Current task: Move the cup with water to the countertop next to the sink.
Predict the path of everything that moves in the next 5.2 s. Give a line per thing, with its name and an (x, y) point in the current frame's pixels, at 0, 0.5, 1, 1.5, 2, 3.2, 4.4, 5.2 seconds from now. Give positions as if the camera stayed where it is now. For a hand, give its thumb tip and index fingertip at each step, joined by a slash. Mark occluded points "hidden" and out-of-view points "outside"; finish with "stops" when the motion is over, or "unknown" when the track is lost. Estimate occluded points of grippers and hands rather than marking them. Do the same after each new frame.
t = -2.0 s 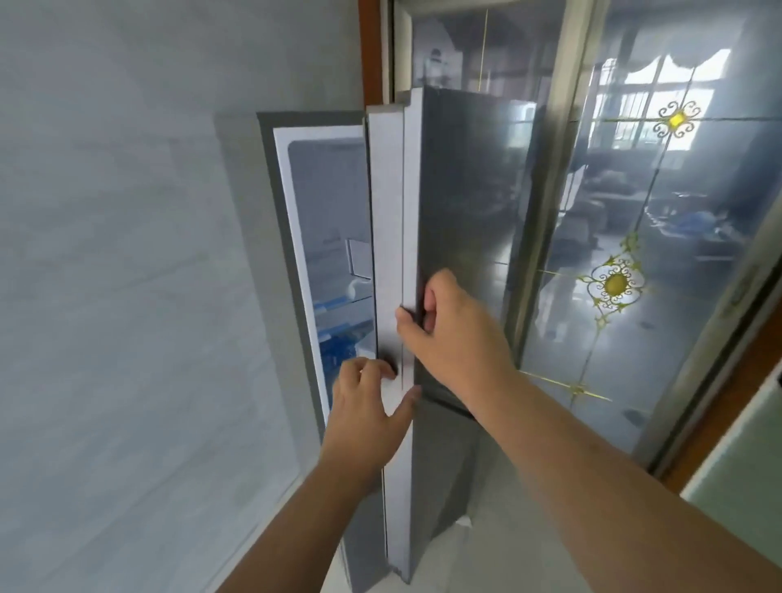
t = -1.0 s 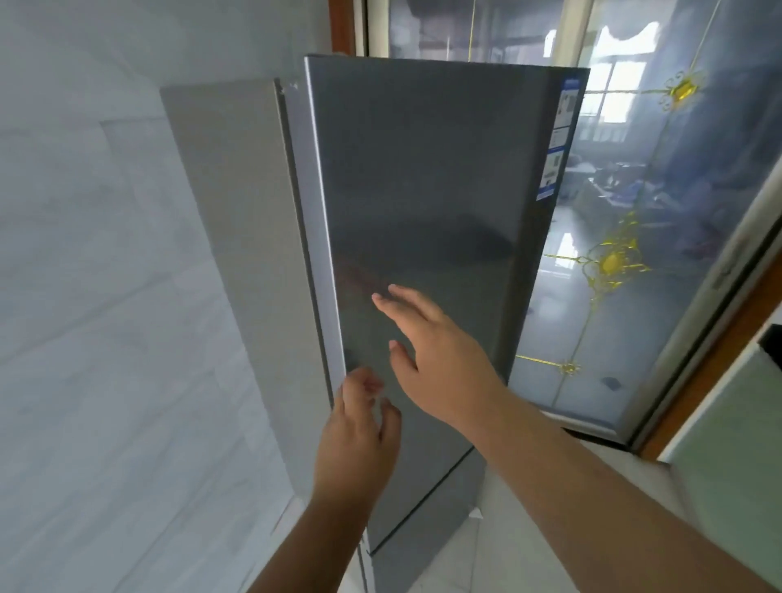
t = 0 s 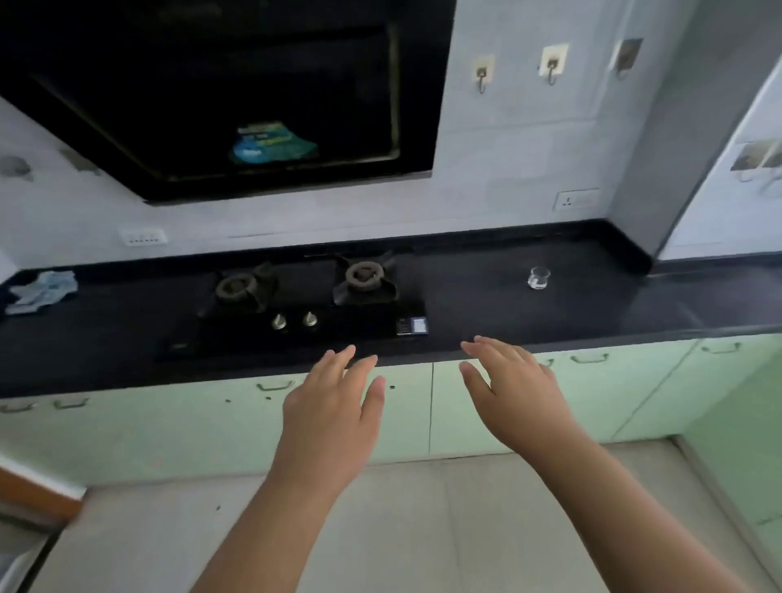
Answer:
small clear glass cup: (539, 279) (539, 279) (539, 279) (539, 279) (537, 277) (753, 283) outside outside
left hand: (376, 376)/(374, 351) (522, 308)/(509, 310) (523, 268)/(519, 268) (530, 274)/(521, 274) (534, 279)/(537, 283) (730, 275)/(718, 285) outside outside
right hand: (468, 362)/(464, 340) (594, 312)/(591, 302) (582, 274)/(587, 272) (560, 268)/(566, 256) (547, 283)/(537, 267) (729, 281)/(757, 272) outside outside

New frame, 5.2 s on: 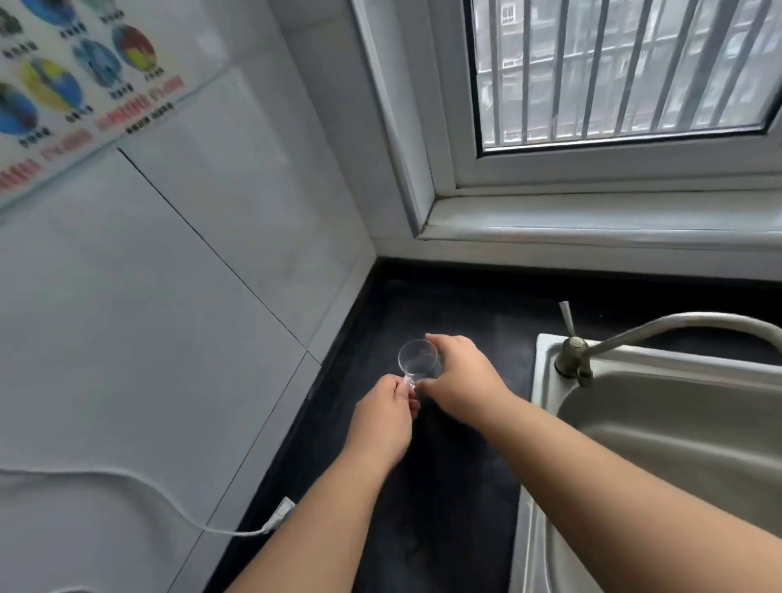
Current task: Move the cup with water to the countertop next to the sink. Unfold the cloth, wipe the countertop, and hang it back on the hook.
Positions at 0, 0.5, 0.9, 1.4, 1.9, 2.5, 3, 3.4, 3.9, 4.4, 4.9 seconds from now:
small clear glass cup: (419, 361) (405, 298) (398, 291) (398, 291) (398, 291) hidden hidden hidden hidden hidden hidden
left hand: (401, 378)/(418, 394) (391, 307)/(398, 320) (400, 315)/(383, 310) (389, 542)/(386, 510) unknown
right hand: (419, 379)/(426, 329) (408, 314)/(419, 282) (411, 322)/(422, 291) (402, 526)/(404, 468) unknown

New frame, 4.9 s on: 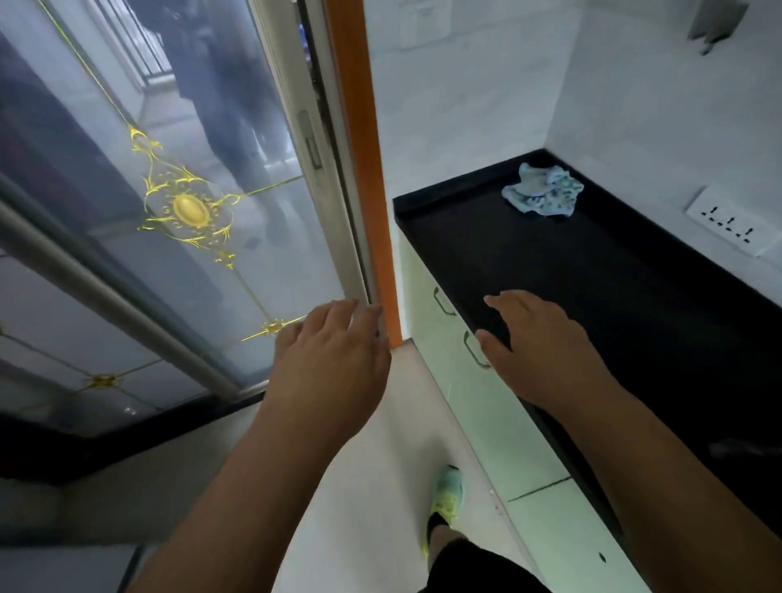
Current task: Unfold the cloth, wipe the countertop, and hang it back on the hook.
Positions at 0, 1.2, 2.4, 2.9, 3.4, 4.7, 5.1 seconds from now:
light blue polka-dot cloth: (544, 191) (544, 191) (581, 237) (596, 319) (573, 592) hidden hidden
left hand: (384, 332)/(378, 300) (509, 184)/(517, 183) (515, 238)/(549, 230) (598, 264)/(625, 266) (529, 542)/(606, 580) unknown
right hand: (479, 331)/(491, 296) (541, 193)/(565, 190) (583, 182)/(595, 163) (567, 277)/(623, 282) outside unknown

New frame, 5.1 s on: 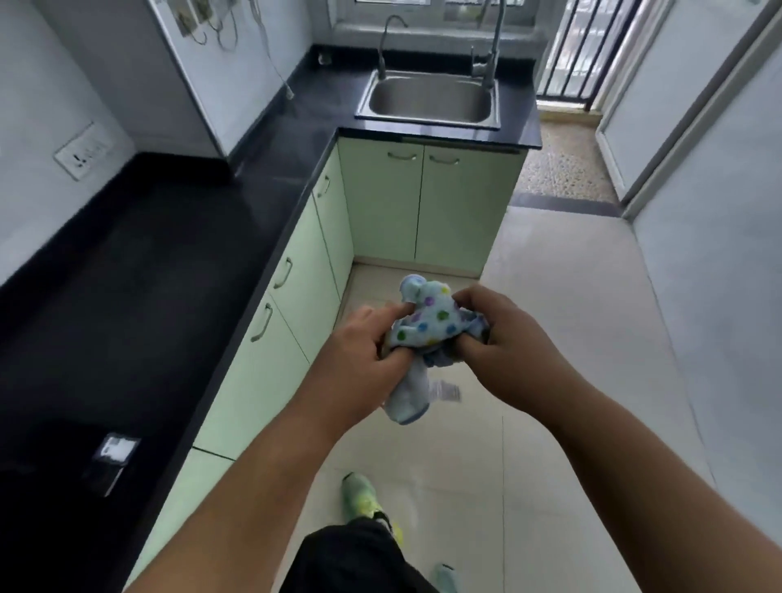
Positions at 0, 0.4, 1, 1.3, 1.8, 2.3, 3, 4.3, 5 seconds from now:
light blue polka-dot cloth: (428, 336) (331, 197) (203, 170) (190, 190) (158, 179) (194, 175) (159, 175) (180, 244) (187, 258)
left hand: (407, 341)/(415, 297) (329, 210)/(336, 193) (211, 162)/(188, 162) (180, 176)/(155, 182) (135, 187)/(150, 184) (193, 173)/(157, 172) (85, 180)/(92, 195) (85, 261)/(37, 270) (169, 281)/(145, 282)
right hand: (461, 339)/(447, 311) (366, 204)/(353, 187) (218, 149)/(201, 138) (198, 151)/(180, 145) (158, 101)/(147, 105) (154, 121)/(129, 115) (198, 148)/(187, 139) (168, 171)/(142, 155) (200, 227)/(197, 226)

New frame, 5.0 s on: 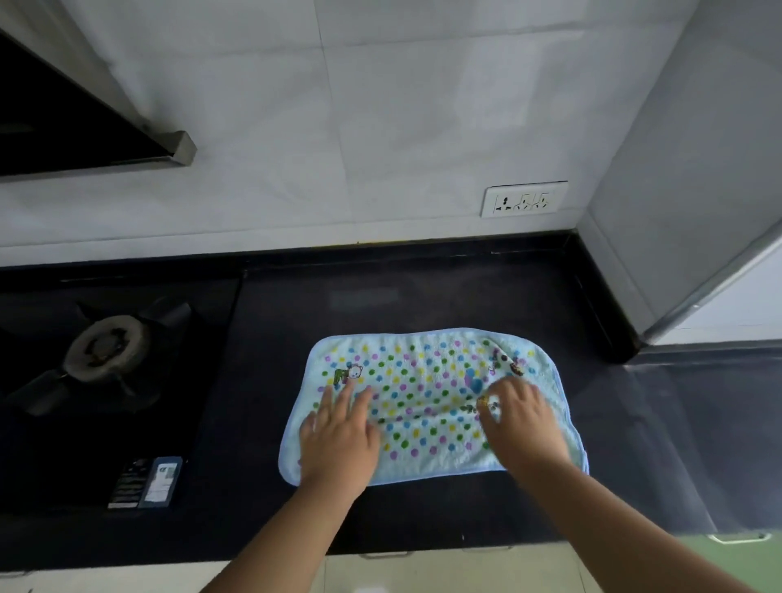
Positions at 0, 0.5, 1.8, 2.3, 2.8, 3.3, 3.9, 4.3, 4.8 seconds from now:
light blue polka-dot cloth: (428, 403) (426, 381) (453, 408) (446, 311) (396, 364) (487, 436) (467, 460) (596, 378) outside
left hand: (373, 414)/(368, 380) (423, 388)/(416, 353) (449, 407)/(444, 369) (439, 300)/(438, 278) (399, 355)/(386, 325) (482, 432)/(472, 393) (437, 389)/(468, 400) (664, 105)/(744, 66) (631, 240)/(665, 377)
right hand: (480, 400)/(486, 384) (425, 378)/(442, 342) (451, 395)/(457, 364) (447, 296)/(469, 276) (405, 350)/(413, 318) (495, 419)/(513, 385) (502, 409)/(484, 365) (733, 212)/(585, 303) unknown

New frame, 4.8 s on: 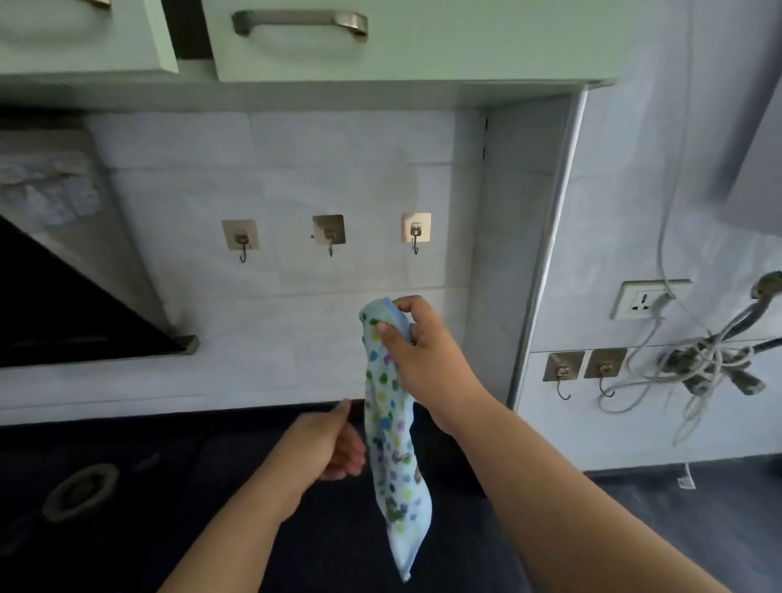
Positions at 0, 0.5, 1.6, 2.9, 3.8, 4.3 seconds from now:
light blue polka-dot cloth: (393, 428) (368, 376) (327, 313) (323, 291) (339, 299) (324, 286)
left hand: (349, 401)/(362, 451) (347, 406)/(375, 408) (271, 265)/(278, 265) (270, 263)/(278, 261) (330, 266)/(335, 246) (311, 274)/(314, 255)
right hand: (381, 318)/(384, 312) (379, 281)/(374, 285) (377, 248)/(379, 251) (382, 247)/(384, 246) (339, 270)/(334, 241) (335, 268)/(345, 253)

